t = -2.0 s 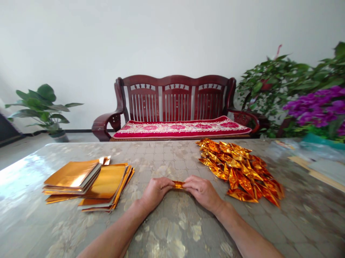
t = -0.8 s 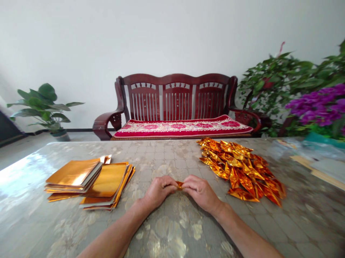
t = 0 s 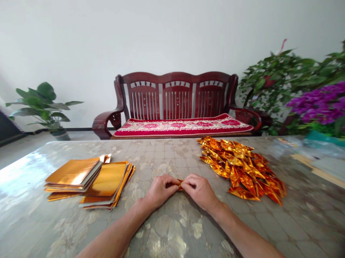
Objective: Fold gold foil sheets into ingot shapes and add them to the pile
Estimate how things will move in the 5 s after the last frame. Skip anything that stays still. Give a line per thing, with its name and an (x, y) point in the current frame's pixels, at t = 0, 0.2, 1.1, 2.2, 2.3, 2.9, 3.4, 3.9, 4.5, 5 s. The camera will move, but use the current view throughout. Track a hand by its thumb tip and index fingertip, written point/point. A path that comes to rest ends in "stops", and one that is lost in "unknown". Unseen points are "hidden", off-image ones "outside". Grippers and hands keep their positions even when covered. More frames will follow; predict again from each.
left hand: (178, 186)/(182, 185) (179, 187)/(182, 184) (176, 185)/(177, 178) (177, 185)/(181, 186) (177, 185)/(180, 187) (177, 185)/(181, 188) (177, 186)/(181, 188) (179, 185)/(181, 190) stops
right hand: (183, 183)/(181, 190) (184, 185)/(178, 187) (193, 185)/(181, 177) (186, 185)/(181, 186) (186, 185)/(180, 187) (186, 186)/(181, 188) (185, 186)/(181, 190) (184, 186)/(182, 190) (183, 187)/(182, 193) (185, 184)/(184, 192)

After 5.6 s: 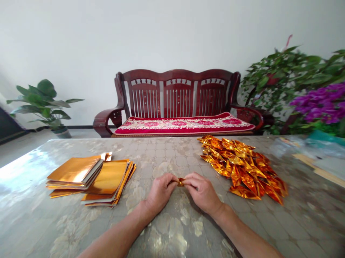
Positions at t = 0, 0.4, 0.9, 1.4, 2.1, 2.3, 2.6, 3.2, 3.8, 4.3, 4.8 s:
left hand: (175, 181)/(179, 184) (175, 183)/(180, 187) (174, 181)/(176, 180) (175, 181)/(174, 187) (176, 180)/(179, 186) (177, 181)/(179, 188) (177, 181)/(179, 187) (177, 182)/(179, 191) (179, 182)/(180, 193) (177, 184)/(181, 180) (177, 184)/(180, 182)

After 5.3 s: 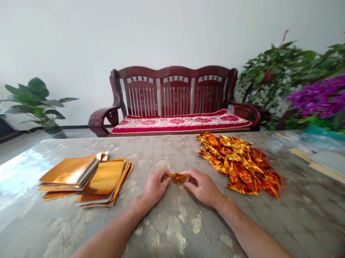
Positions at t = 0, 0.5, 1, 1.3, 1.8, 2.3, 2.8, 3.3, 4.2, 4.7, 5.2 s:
left hand: (170, 178)/(171, 179) (175, 184)/(178, 185) (177, 187)/(179, 188) (176, 185)/(179, 189) (176, 188)/(179, 192) (172, 181)/(176, 183) (170, 180)/(174, 182) (175, 184)/(176, 189) (170, 181)/(172, 184) (174, 177)/(175, 183) (173, 179)/(176, 178)
right hand: (187, 184)/(180, 176) (188, 184)/(184, 185) (186, 186)/(182, 189) (184, 183)/(181, 186) (184, 184)/(178, 187) (185, 182)/(180, 183) (185, 181)/(182, 184) (186, 183)/(180, 185) (187, 181)/(184, 184) (185, 180)/(182, 185) (186, 180)/(181, 181)

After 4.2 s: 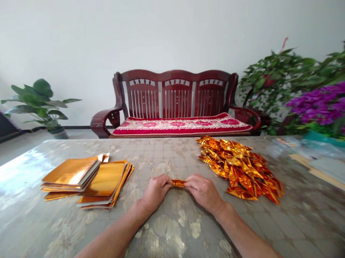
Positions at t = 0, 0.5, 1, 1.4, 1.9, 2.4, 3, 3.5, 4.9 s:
left hand: (170, 184)/(172, 188) (174, 181)/(175, 186) (173, 183)/(176, 181) (173, 183)/(177, 182) (173, 184)/(179, 180) (166, 182)/(176, 177) (172, 183)/(177, 179) (172, 180)/(176, 180) (171, 176)/(172, 171)
right hand: (187, 184)/(184, 187) (185, 184)/(182, 189) (186, 183)/(181, 185) (186, 184)/(181, 185) (188, 184)/(178, 182) (194, 185)/(180, 178) (188, 183)/(183, 181) (190, 181)/(182, 181) (220, 161)/(218, 164)

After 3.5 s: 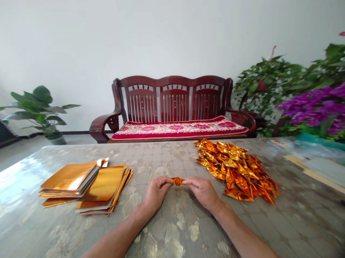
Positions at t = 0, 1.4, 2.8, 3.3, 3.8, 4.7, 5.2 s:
gold foil sheet with white back: (105, 184) (105, 184) (105, 184) (112, 176) (113, 178) (169, 189) (172, 182)
left hand: (171, 184)/(174, 183) (169, 179)/(170, 174) (170, 182)/(175, 178) (118, 180)/(124, 176) (108, 190)/(111, 186) (168, 200)/(169, 203) (164, 186)/(169, 171)
right hand: (188, 184)/(180, 184) (216, 164)/(215, 166) (184, 188)/(178, 191) (184, 188)/(177, 191) (183, 188)/(176, 190) (181, 189)/(178, 175) (192, 184)/(180, 183)

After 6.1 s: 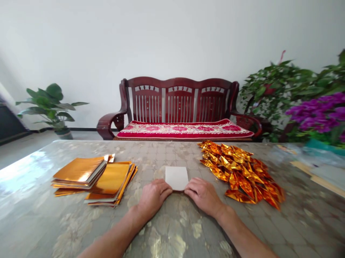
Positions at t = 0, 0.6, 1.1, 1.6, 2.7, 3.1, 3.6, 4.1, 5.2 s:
left hand: (171, 189)/(170, 195) (169, 188)/(166, 193) (168, 188)/(166, 192) (168, 188)/(166, 193) (169, 189)/(165, 192) (169, 189)/(164, 192) (169, 190)/(167, 185) (174, 200)/(176, 199) (166, 203)/(169, 200)
right hand: (186, 189)/(187, 194) (188, 188)/(188, 193) (189, 189)/(190, 193) (190, 189)/(190, 193) (191, 189)/(192, 193) (191, 190)/(192, 193) (191, 190)/(192, 193) (191, 191)/(191, 187) (193, 198)/(190, 201)

